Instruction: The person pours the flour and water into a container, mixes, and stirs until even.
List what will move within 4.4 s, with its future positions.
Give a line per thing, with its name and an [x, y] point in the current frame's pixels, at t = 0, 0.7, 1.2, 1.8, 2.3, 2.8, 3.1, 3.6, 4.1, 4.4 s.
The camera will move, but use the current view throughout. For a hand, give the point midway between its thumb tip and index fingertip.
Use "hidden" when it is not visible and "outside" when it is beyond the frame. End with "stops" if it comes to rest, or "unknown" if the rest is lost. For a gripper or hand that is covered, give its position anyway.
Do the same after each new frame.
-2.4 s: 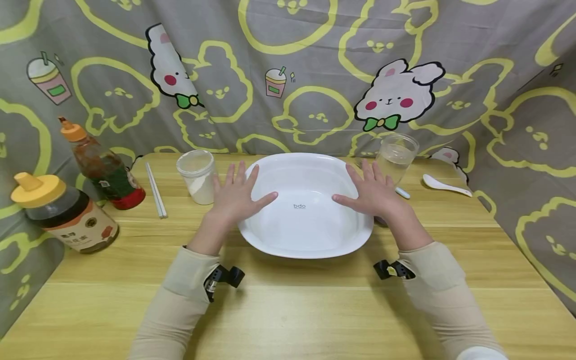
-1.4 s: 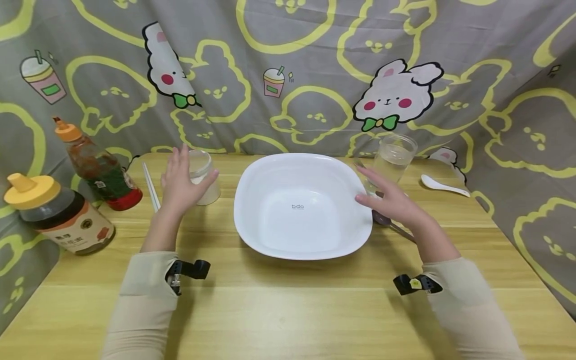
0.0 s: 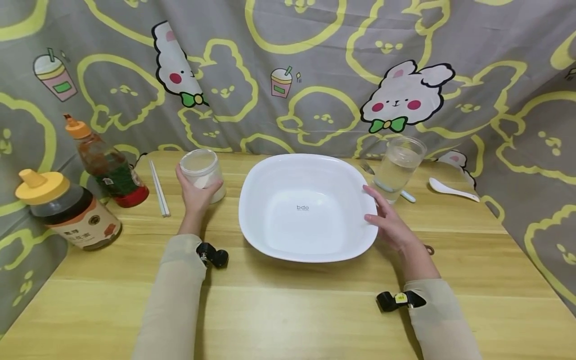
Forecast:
clear plastic flour jar: [203, 176] [209, 176] [213, 167] [223, 160] [236, 155] [248, 156] [253, 156] [256, 156] [262, 156] [264, 156]
left hand: [198, 171] [207, 174] [212, 166] [223, 158] [236, 156] [247, 157] [251, 156] [254, 156] [260, 156] [262, 156]

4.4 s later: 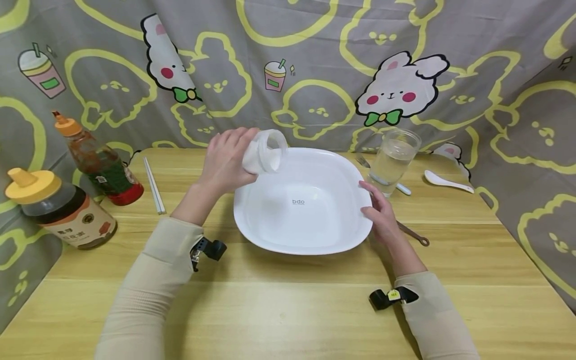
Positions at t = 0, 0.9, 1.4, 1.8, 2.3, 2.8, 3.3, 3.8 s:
clear plastic flour jar: [257, 152] [262, 154] [263, 154] [265, 152] [267, 153] stops
left hand: [255, 152] [261, 155] [262, 153] [266, 152] [267, 152] [270, 152] [274, 154] [274, 156]

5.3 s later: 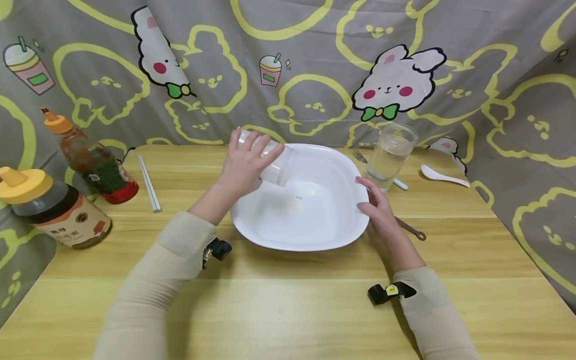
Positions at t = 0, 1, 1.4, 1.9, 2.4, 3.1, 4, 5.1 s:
clear plastic flour jar: [266, 157] [211, 136] [195, 157] [202, 168] [206, 169] stops
left hand: [271, 158] [210, 131] [193, 151] [199, 163] [204, 163] [206, 168] [208, 164] [238, 187]
right hand: [360, 191] [360, 191] [359, 190] [359, 192] [359, 192] [359, 191] [359, 191] [382, 176]

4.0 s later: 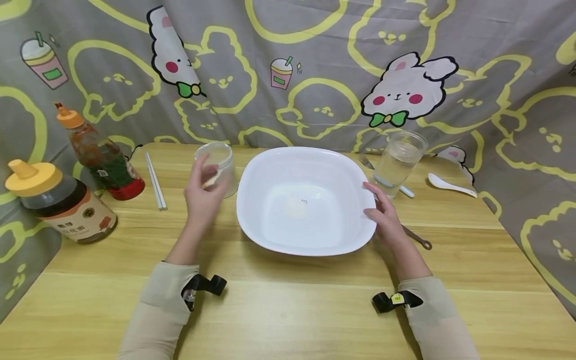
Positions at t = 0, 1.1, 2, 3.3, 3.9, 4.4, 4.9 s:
clear drinking glass: [399, 163] [399, 163] [400, 164] [400, 158] [391, 159] [384, 156] [376, 156]
left hand: [218, 164] [246, 189] stops
right hand: [367, 196] [390, 182] [406, 155] [403, 145] [392, 148] [385, 150] [379, 155]

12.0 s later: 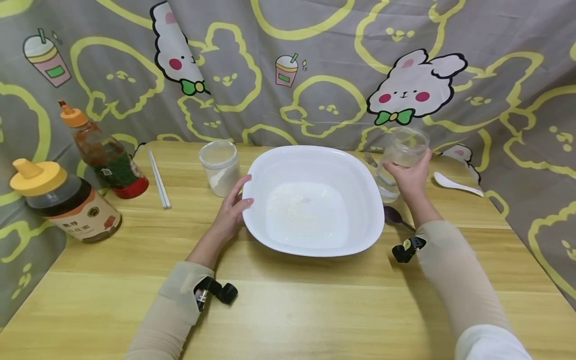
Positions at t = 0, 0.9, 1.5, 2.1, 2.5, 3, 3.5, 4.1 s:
right hand: [408, 151] [419, 166] [435, 210] [435, 235] [429, 239] [427, 237] [428, 234] [433, 233]

